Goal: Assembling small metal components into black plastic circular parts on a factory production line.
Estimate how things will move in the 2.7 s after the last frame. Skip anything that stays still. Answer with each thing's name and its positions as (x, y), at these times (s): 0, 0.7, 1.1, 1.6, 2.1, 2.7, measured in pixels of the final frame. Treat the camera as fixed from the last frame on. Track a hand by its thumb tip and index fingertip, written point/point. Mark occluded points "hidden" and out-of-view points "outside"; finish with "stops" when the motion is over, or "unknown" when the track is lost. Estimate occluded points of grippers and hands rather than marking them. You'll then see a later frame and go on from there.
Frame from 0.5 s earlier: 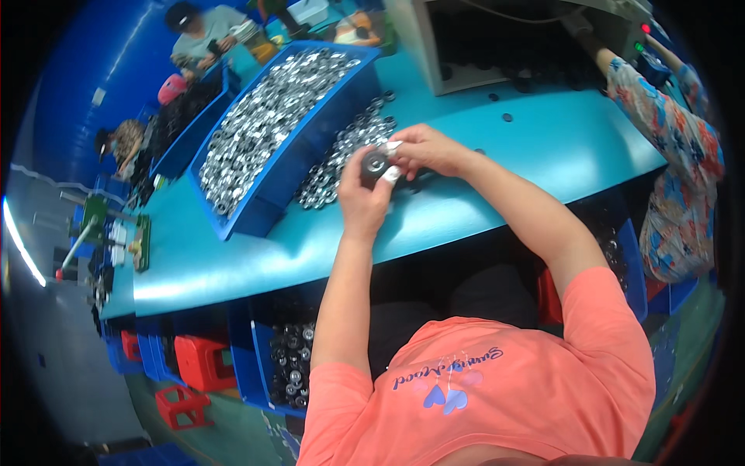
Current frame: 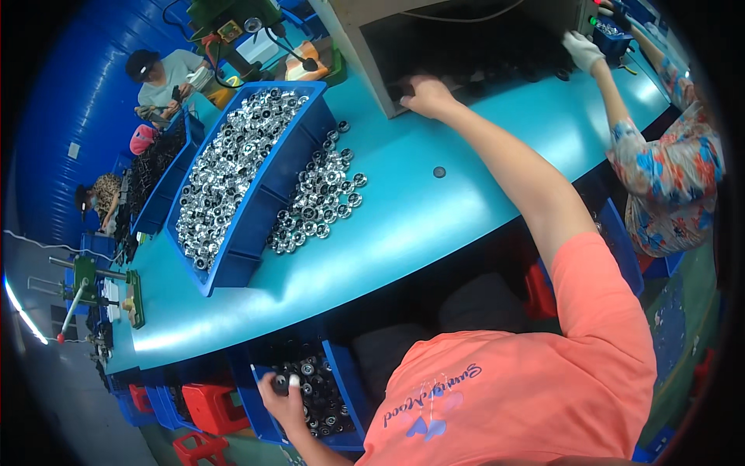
black plastic ring: (406, 87) (348, 189) (336, 197) stops
small shiny metal insert: (343, 126) (343, 126) (343, 126) (360, 133) (338, 177) (341, 178)
left hand: (294, 382)/(274, 373) (323, 194)/(336, 173) (311, 192)/(331, 175) (309, 193)/(333, 176) stops
right hand: (406, 98)/(409, 83) (364, 200)/(338, 167) (353, 134)/(340, 123) (358, 142)/(353, 130) (344, 186)/(337, 166) (348, 186)/(342, 171)

